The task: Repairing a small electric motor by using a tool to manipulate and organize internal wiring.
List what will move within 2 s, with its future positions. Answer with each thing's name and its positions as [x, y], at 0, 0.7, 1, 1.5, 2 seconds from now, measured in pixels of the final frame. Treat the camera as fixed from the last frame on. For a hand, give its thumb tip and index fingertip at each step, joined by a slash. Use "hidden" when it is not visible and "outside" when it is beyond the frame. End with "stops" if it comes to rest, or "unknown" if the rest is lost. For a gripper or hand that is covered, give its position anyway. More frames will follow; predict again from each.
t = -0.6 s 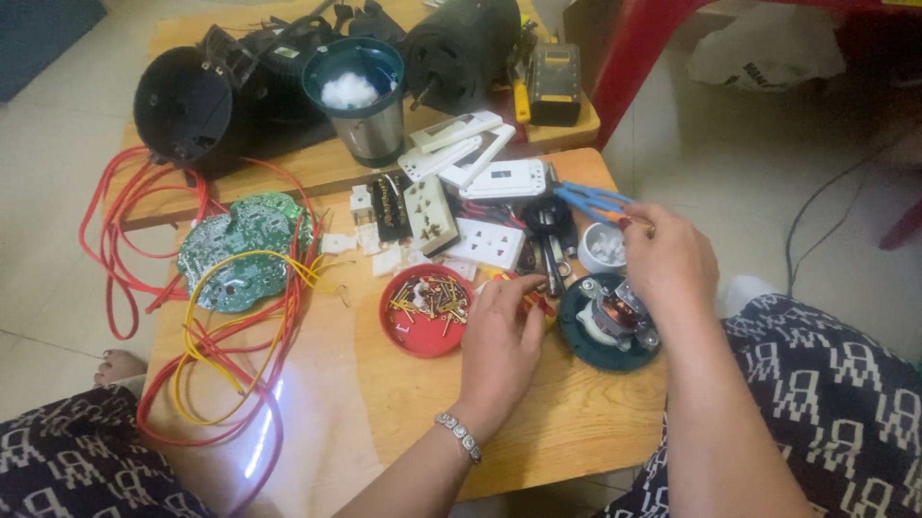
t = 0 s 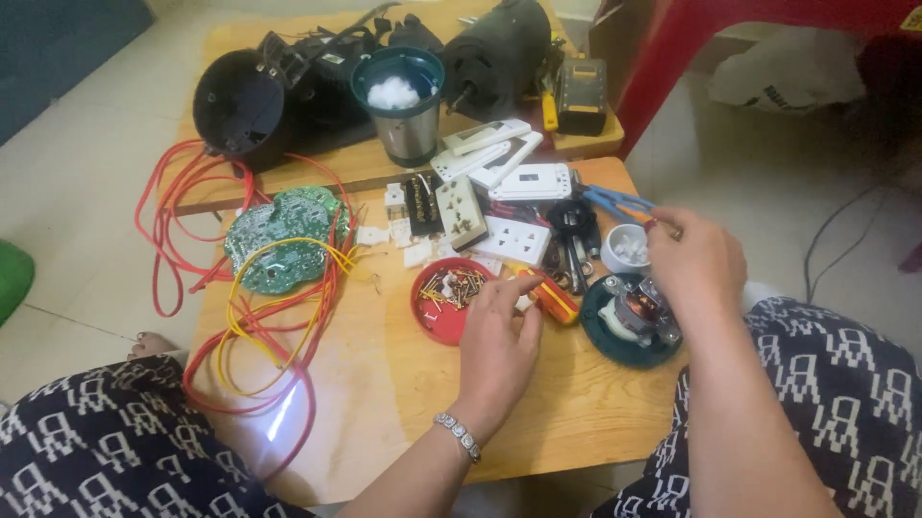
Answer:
blue-handled pliers: [617, 203] [636, 208] stops
red round dish of screws: [451, 299] [451, 299] [451, 299] [418, 341] [429, 342]
thin orange tool: hidden hidden hidden [530, 323] [514, 301]
left hand: [534, 312]/[543, 281] [456, 349]/[454, 318] [458, 355]/[449, 318] [459, 357]/[396, 303] [466, 374]/[411, 303]
right hand: [661, 231]/[656, 220] [595, 281]/[584, 268] [570, 332]/[566, 316] [544, 360]/[553, 333] [538, 333]/[533, 317]

